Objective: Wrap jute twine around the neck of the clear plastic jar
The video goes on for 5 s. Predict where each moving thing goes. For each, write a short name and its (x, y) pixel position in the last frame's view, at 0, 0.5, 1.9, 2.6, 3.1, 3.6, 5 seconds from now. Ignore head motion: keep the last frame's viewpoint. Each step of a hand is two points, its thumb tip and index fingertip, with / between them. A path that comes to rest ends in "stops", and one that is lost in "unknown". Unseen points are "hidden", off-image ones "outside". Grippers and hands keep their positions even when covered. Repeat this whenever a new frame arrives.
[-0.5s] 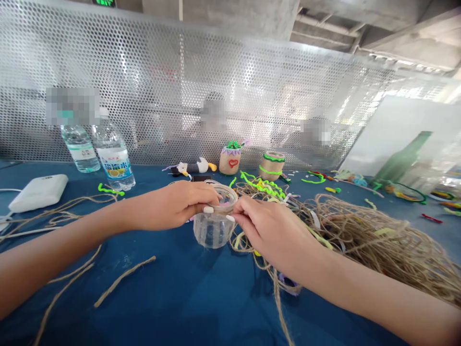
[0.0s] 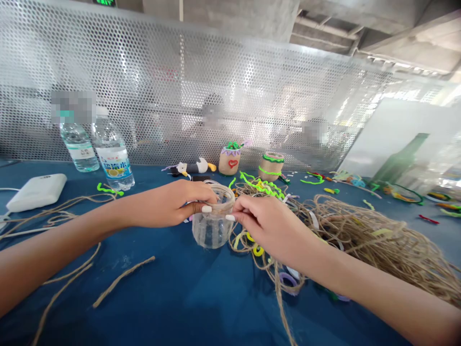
left hand: (212, 206)/(218, 214) (231, 226)/(215, 221) (221, 232)/(224, 223) (226, 214)/(221, 222) (218, 208)/(218, 217) (214, 207)/(226, 212) (214, 201)/(218, 211)
right hand: (238, 212)/(241, 222) (239, 209)/(237, 217) (232, 219)/(230, 223) (234, 207)/(225, 211) (237, 230)/(253, 229) (244, 225)/(247, 227) (250, 218)/(239, 208)

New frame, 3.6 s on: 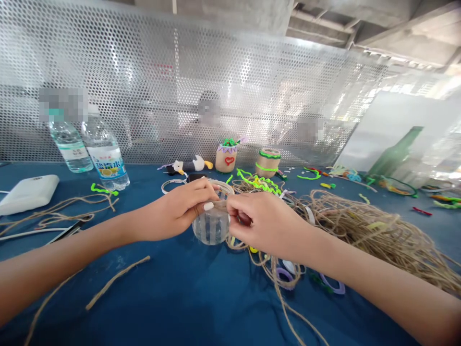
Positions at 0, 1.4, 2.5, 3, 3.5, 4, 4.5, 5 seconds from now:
clear ribbed plastic jar: (212, 219) (215, 218) (187, 231) (187, 232) (187, 232) (197, 231) (204, 226) (203, 226)
long strand of jute twine: (229, 208) (234, 206) (234, 218) (230, 225) (228, 225) (226, 211) stops
left hand: (207, 204)/(220, 209) (207, 198)/(211, 209) (174, 211)/(185, 221) (175, 222)/(185, 227) (187, 219)/(179, 229) (199, 229)/(186, 231) (201, 216)/(203, 223) (212, 212)/(201, 224)
right hand: (238, 222)/(241, 224) (244, 215)/(233, 205) (245, 219)/(241, 220) (238, 237)/(228, 222) (240, 228)/(249, 249) (230, 212)/(238, 231) (221, 211)/(236, 222) (228, 214)/(238, 231)

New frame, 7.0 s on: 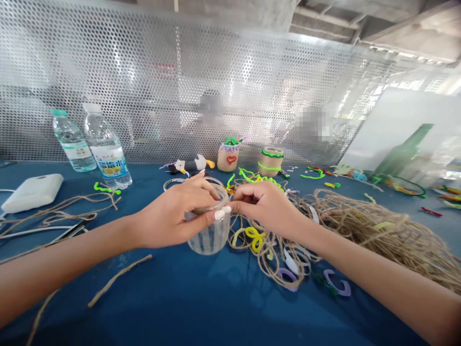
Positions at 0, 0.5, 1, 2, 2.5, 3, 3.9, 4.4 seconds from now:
clear ribbed plastic jar: (209, 225) (213, 227) (213, 221) (209, 222) (210, 218) (209, 215) (213, 215) (212, 215)
left hand: (220, 212)/(212, 223) (216, 218)/(220, 220) (219, 214)/(209, 219) (221, 209)/(214, 214) (224, 212)/(211, 218) (210, 200)/(210, 208) (222, 206)/(210, 213) (224, 205)/(216, 210)
right hand: (223, 205)/(240, 213) (227, 213)/(239, 216) (234, 208)/(245, 214) (233, 204)/(246, 210) (229, 205)/(246, 212) (232, 205)/(240, 217) (234, 200)/(235, 212) (233, 201)/(246, 214)

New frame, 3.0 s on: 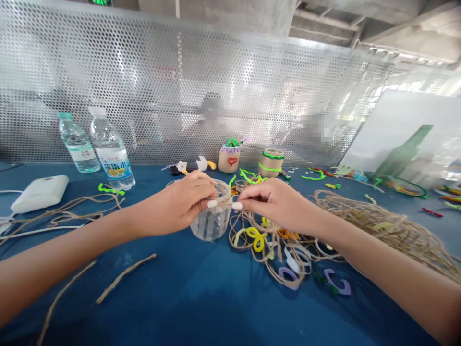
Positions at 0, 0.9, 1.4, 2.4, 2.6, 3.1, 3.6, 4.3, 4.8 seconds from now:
left hand: (212, 201)/(212, 208) (223, 206)/(212, 213) (226, 205)/(218, 210) (213, 202)/(218, 208) (224, 212)/(224, 209) (211, 197)/(211, 207) (211, 198)/(216, 204) (212, 198)/(217, 204) (221, 203)/(215, 210)
right hand: (233, 205)/(241, 216) (235, 200)/(236, 212) (234, 201)/(246, 214) (239, 205)/(251, 219) (236, 203)/(250, 218) (236, 201)/(252, 216) (236, 201)/(254, 215) (239, 203)/(250, 218) (236, 201)/(250, 213)

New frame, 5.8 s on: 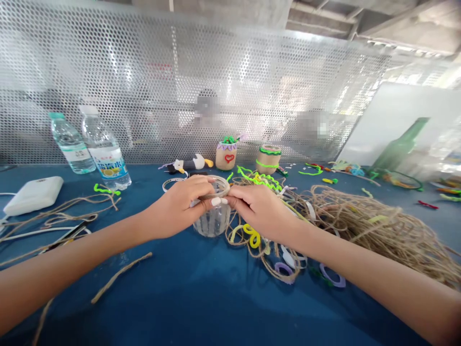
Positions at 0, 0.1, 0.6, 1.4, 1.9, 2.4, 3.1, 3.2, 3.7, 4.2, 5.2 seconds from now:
left hand: (221, 199)/(213, 208) (220, 200)/(213, 208) (217, 201)/(213, 209) (225, 203)/(217, 205) (206, 200)/(206, 207) (221, 203)/(213, 210) (215, 203)/(212, 212) (221, 206)/(211, 211) (212, 200)/(213, 208) (214, 204)/(209, 211) (217, 203)/(218, 210)
right hand: (228, 199)/(234, 210) (230, 200)/(238, 212) (235, 196)/(247, 209) (229, 196)/(245, 205) (235, 203)/(256, 211) (232, 202)/(252, 211) (236, 197)/(256, 206) (235, 198)/(253, 209) (231, 202)/(249, 213) stops

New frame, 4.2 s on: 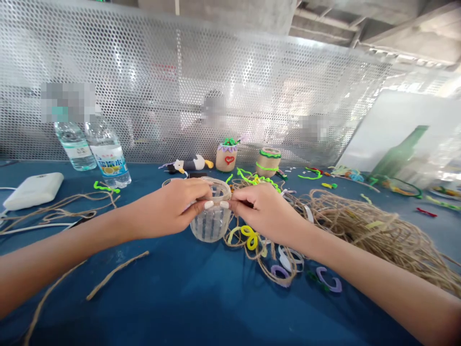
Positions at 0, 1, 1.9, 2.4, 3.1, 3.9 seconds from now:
clear ribbed plastic jar: (210, 214) (211, 215) (212, 222) (191, 270) (178, 270) (178, 279)
long strand of jute twine: (229, 201) (231, 202) (229, 207) (206, 228) (210, 236) (210, 225)
left hand: (212, 204)/(207, 211) (216, 203)/(216, 210) (214, 208)/(215, 214) (175, 248)/(179, 248) (160, 243)/(167, 245) (167, 259)/(170, 253)
right hand: (230, 203)/(247, 214) (233, 203)/(250, 214) (224, 207)/(229, 191) (190, 237)/(191, 232) (215, 244)/(211, 245) (214, 232)/(213, 236)

